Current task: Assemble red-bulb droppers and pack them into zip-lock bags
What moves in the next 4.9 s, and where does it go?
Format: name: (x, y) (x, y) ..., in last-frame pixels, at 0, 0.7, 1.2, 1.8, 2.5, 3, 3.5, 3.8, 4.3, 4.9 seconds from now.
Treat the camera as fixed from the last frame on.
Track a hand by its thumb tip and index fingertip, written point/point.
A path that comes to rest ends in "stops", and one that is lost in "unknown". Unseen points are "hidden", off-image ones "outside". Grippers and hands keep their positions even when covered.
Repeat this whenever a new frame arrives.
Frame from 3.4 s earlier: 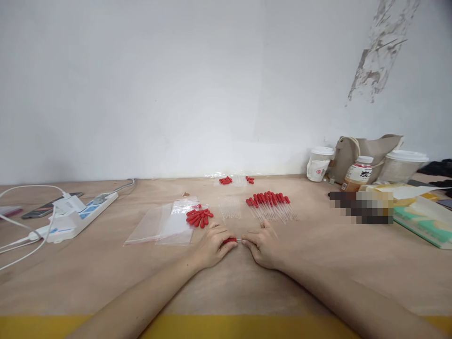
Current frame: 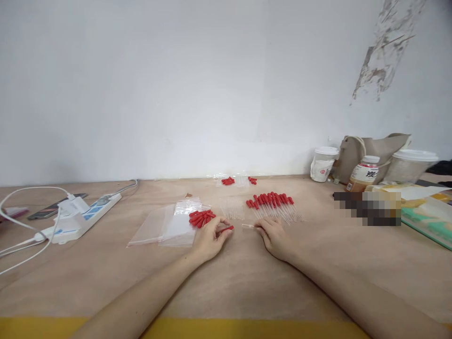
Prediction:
red rubber bulb: hidden (231, 231) (232, 238) (233, 241) (262, 202) hidden hidden hidden hidden hidden
clear glass dropper tube: (249, 226) (244, 233) (246, 239) (246, 242) hidden hidden hidden hidden hidden hidden
red rubber bulb: hidden hidden hidden hidden hidden hidden hidden (211, 216) (215, 215) (225, 236)
clear glass dropper tube: hidden hidden hidden hidden hidden hidden hidden (245, 205) (262, 220) (257, 225)
right hand: (262, 228)/(255, 230) (255, 234)/(249, 237) (255, 238)/(253, 243) (251, 240)/(253, 247) (260, 206)/(263, 215) (249, 205)/(253, 211) (244, 208)/(246, 209) (247, 207)/(250, 214) (266, 221)/(265, 224) (263, 227)/(259, 228)

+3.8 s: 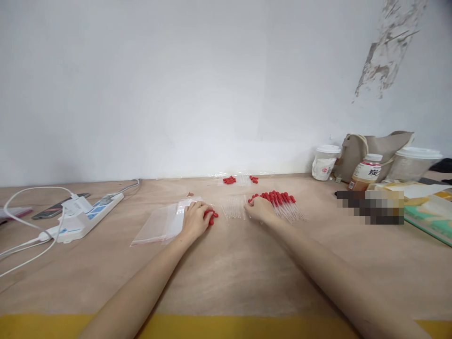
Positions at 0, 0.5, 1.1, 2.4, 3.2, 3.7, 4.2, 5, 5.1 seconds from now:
red rubber bulb: (213, 215) (217, 214) (227, 234) (235, 238) (235, 237) (268, 198) hidden hidden hidden
clear glass dropper tube: (246, 203) (264, 218) (259, 223) (248, 237) (246, 238) (273, 207) hidden hidden hidden
clear glass dropper tube: hidden hidden hidden hidden hidden hidden hidden (239, 227) (249, 230)
left hand: (213, 211)/(214, 213) (213, 215)/(217, 216) (228, 235)/(231, 235) (240, 239)/(240, 243) (238, 238)/(238, 238) (218, 229)/(219, 214) (214, 226)/(213, 221) (220, 222)/(220, 222) (225, 227)/(226, 226)
right hand: (249, 206)/(251, 213) (268, 220)/(266, 222) (265, 225)/(261, 227) (257, 235)/(255, 239) (252, 238)/(256, 243) (269, 205)/(271, 214) (257, 203)/(263, 209) (249, 231)/(255, 233) (260, 234)/(266, 234)

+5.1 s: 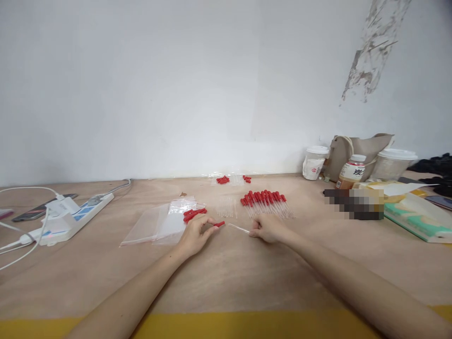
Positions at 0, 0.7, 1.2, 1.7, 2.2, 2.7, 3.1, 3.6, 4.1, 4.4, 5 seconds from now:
red rubber bulb: (219, 224) (226, 229) (226, 226) (227, 231) (226, 235) (227, 232) (257, 198) hidden hidden hidden hidden
clear glass dropper tube: (240, 229) (244, 229) (241, 228) (239, 232) (239, 235) (238, 233) (263, 207) hidden hidden hidden hidden
left hand: (216, 226)/(218, 225) (229, 229)/(230, 230) (227, 228)/(229, 230) (229, 232)/(231, 235) (231, 238)/(231, 239) (231, 235)/(231, 236) (216, 229)/(217, 217) (213, 228)/(214, 219) (209, 226)/(202, 211) (200, 219)/(194, 217) (216, 227)/(213, 227)
right hand: (251, 233)/(256, 233) (250, 229)/(253, 230) (246, 228)/(247, 232) (245, 230)/(245, 236) (244, 234)/(244, 239) (241, 234)/(243, 240) (260, 208)/(262, 216) (256, 202)/(260, 210) (242, 205)/(245, 209) (238, 208)/(239, 210) (263, 220)/(253, 214)

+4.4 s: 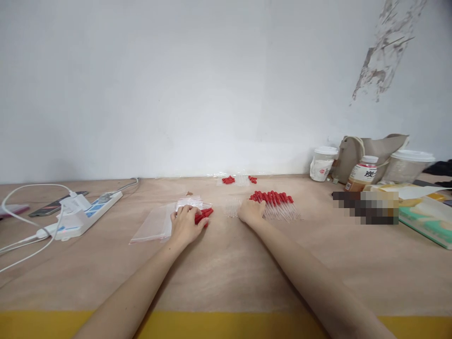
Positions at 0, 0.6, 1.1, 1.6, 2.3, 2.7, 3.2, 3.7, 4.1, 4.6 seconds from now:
red rubber bulb: hidden (227, 225) (233, 231) (235, 228) (234, 234) (235, 238) (247, 210) (263, 198) hidden hidden
clear glass dropper tube: hidden (262, 217) (252, 227) (248, 229) (247, 234) (247, 238) (257, 219) (269, 206) hidden hidden
left hand: (207, 218)/(201, 216) (223, 227)/(220, 227) (235, 230)/(236, 232) (236, 230)/(237, 232) (241, 236)/(240, 239) (241, 239)/(240, 242) (233, 235)/(235, 218) (231, 235)/(234, 229) stops
right hand: (244, 208)/(245, 210) (270, 221)/(260, 215) (260, 228)/(256, 230) (257, 230)/(252, 233) (254, 233)/(249, 236) (250, 235)/(248, 241) (262, 221)/(260, 225) (266, 203)/(266, 208) (266, 204)/(269, 208) (264, 204)/(269, 213)

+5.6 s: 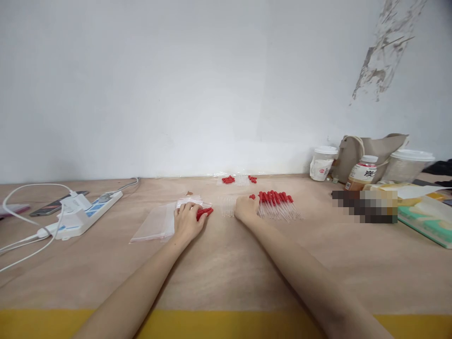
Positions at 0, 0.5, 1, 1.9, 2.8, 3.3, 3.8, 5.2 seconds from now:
red rubber bulb: hidden (202, 210) (227, 223) (233, 225) (233, 235) (232, 232) (258, 199) hidden
clear glass dropper tube: hidden (248, 203) (257, 220) (247, 227) (246, 236) (245, 232) (263, 207) hidden
left hand: (206, 212)/(204, 210) (204, 210)/(204, 210) (220, 225)/(226, 220) (236, 226)/(238, 229) (241, 239)/(239, 239) (240, 235)/(237, 234) (231, 234)/(235, 229) (208, 212)/(206, 210)
right hand: (240, 206)/(239, 207) (251, 206)/(252, 207) (270, 222)/(262, 223) (256, 229)/(248, 230) (256, 236)/(252, 240) (253, 234)/(249, 237) (261, 206)/(262, 214) (234, 206)/(236, 205)

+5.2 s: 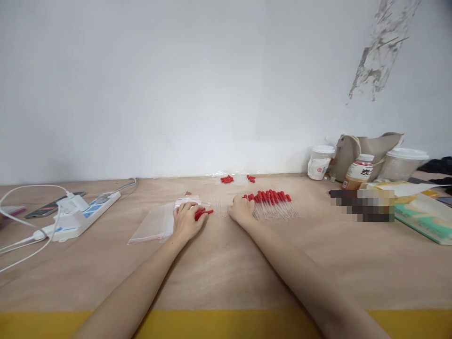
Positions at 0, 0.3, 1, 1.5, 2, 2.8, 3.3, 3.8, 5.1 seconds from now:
red rubber bulb: (200, 213) (208, 213) (231, 223) (230, 222) (233, 233) (232, 232) (260, 199) hidden hidden
clear glass dropper tube: hidden hidden (250, 220) (244, 222) (244, 232) (245, 233) (265, 207) hidden hidden
left hand: (206, 212)/(204, 210) (209, 212)/(209, 213) (232, 226)/(237, 225) (233, 224)/(236, 224) (236, 235)/(239, 237) (238, 235)/(239, 236) (211, 219)/(209, 210) (207, 218)/(200, 206) (213, 216)/(211, 216)
right hand: (233, 206)/(234, 205) (233, 207)/(233, 203) (258, 224)/(253, 226) (252, 226)/(247, 228) (255, 231)/(248, 236) (251, 233)/(250, 239) (261, 205)/(263, 214) (254, 202)/(257, 204) (252, 210)/(248, 212)

